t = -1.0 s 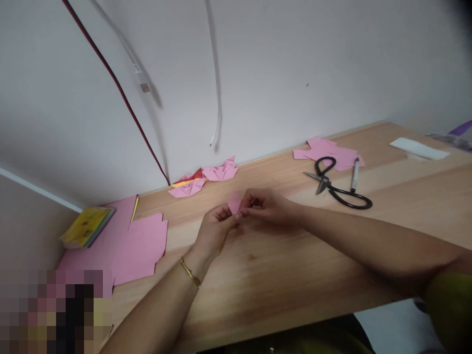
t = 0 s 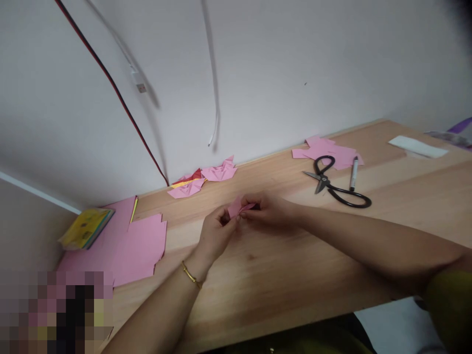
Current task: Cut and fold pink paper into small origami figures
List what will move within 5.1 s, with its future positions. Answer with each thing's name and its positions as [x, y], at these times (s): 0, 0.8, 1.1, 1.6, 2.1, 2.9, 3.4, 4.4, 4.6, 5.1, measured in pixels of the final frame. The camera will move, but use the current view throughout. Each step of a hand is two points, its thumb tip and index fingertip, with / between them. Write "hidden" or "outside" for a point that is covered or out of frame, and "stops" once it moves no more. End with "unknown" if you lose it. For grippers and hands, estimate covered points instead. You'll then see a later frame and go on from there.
small folded pink paper piece: [236, 207] [230, 206] [238, 211] [233, 208] [237, 212] [245, 207] [246, 209] [244, 215] [244, 212] [243, 210]
right hand: [243, 214]/[241, 216] [248, 193]/[246, 191] [248, 217]/[245, 220] [256, 203]/[254, 206] [242, 217]/[245, 220] [241, 214]/[243, 214] [241, 214]/[240, 212] [241, 215]/[246, 216] [243, 216]/[247, 217] [241, 213]/[241, 212]

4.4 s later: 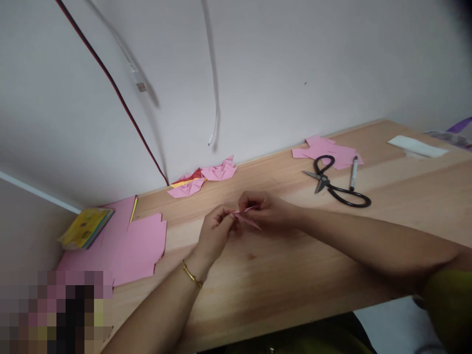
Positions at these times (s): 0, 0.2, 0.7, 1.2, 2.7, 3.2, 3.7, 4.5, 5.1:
small folded pink paper piece: [244, 214] [244, 212] [243, 209] [244, 210] [237, 201] [244, 203] [241, 203] [234, 199] [237, 195]
left hand: [235, 214]/[238, 217] [238, 211]/[239, 218] [237, 211]/[239, 217] [236, 214]/[238, 217] [228, 205]/[230, 212] [239, 211]/[242, 212] [240, 215]/[241, 217] [238, 206]/[238, 206] [240, 205]/[241, 208]
right hand: [241, 214]/[246, 215] [243, 215]/[246, 216] [241, 212]/[241, 212] [241, 216]/[238, 214] [245, 206]/[244, 202] [242, 210]/[242, 212] [242, 208]/[244, 212] [230, 203]/[237, 204] [233, 200]/[238, 202]

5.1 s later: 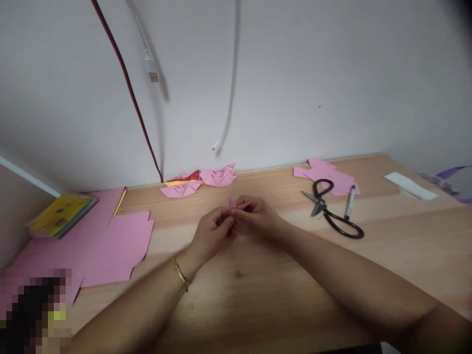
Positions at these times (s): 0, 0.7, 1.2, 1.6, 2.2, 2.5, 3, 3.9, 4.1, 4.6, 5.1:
small folded pink paper piece: [235, 206] [229, 208] [229, 208] [231, 210] [233, 210] [226, 206] [231, 211] [224, 207] stops
left hand: [236, 218]/[236, 220] [230, 212]/[231, 212] [232, 215]/[230, 216] [235, 216]/[239, 217] [234, 219]/[234, 224] [229, 212]/[228, 216] [232, 217]/[235, 217] [231, 214]/[227, 218] [230, 212]/[228, 220] [233, 217]/[229, 219] [231, 214]/[227, 222]
right hand: [231, 212]/[235, 214] [231, 211]/[232, 214] [230, 216]/[230, 213] [230, 216]/[234, 216] [240, 201]/[237, 201] [234, 210]/[233, 207] [237, 217]/[234, 218] [233, 221]/[232, 224] [233, 221]/[237, 226] [230, 221]/[232, 228] [231, 224]/[228, 230]

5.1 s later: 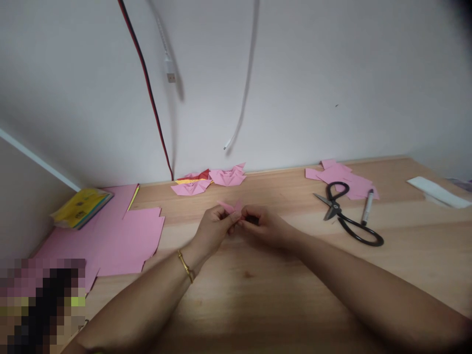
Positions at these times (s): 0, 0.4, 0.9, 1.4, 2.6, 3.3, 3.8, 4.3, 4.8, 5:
right hand: [240, 223]/[238, 229] [240, 219]/[240, 227] [241, 214]/[243, 215] [242, 213]/[244, 216] [242, 215]/[243, 217] [245, 206]/[247, 219] [243, 214]/[243, 215] [240, 218]/[242, 220] [242, 220]/[246, 226] [242, 219]/[246, 225]

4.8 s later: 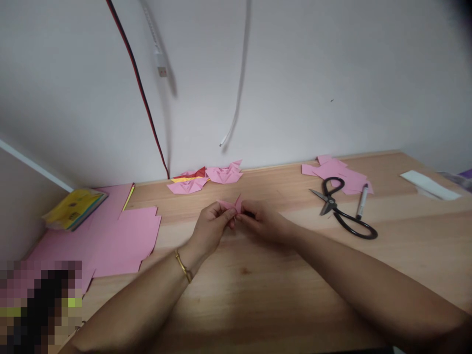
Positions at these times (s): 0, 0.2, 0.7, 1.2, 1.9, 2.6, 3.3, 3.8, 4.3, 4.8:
small folded pink paper piece: [233, 206] [232, 204] [233, 206] [234, 208] [233, 210] [232, 215] [234, 217] [233, 217] [230, 216] [234, 218]
right hand: [239, 217]/[243, 223] [239, 216]/[243, 222] [236, 216]/[237, 217] [241, 216]/[244, 221] [238, 212]/[240, 211] [242, 214]/[240, 218] [241, 210]/[241, 215] [240, 214]/[240, 219] [241, 214]/[243, 218] [242, 217]/[241, 221]

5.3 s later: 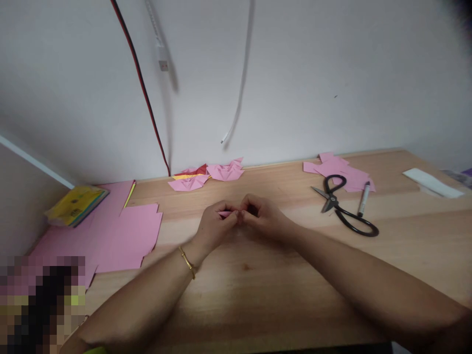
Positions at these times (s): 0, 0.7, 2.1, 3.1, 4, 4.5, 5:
left hand: [239, 213]/[241, 216] [239, 207]/[241, 208] [234, 205]/[233, 208] [234, 205]/[232, 208] [234, 207]/[233, 209] stops
right hand: [240, 214]/[244, 216] [243, 205]/[246, 210] [242, 219]/[235, 210] [240, 216]/[237, 212] [247, 199]/[246, 204] [242, 214]/[240, 209] [240, 212]/[242, 212]

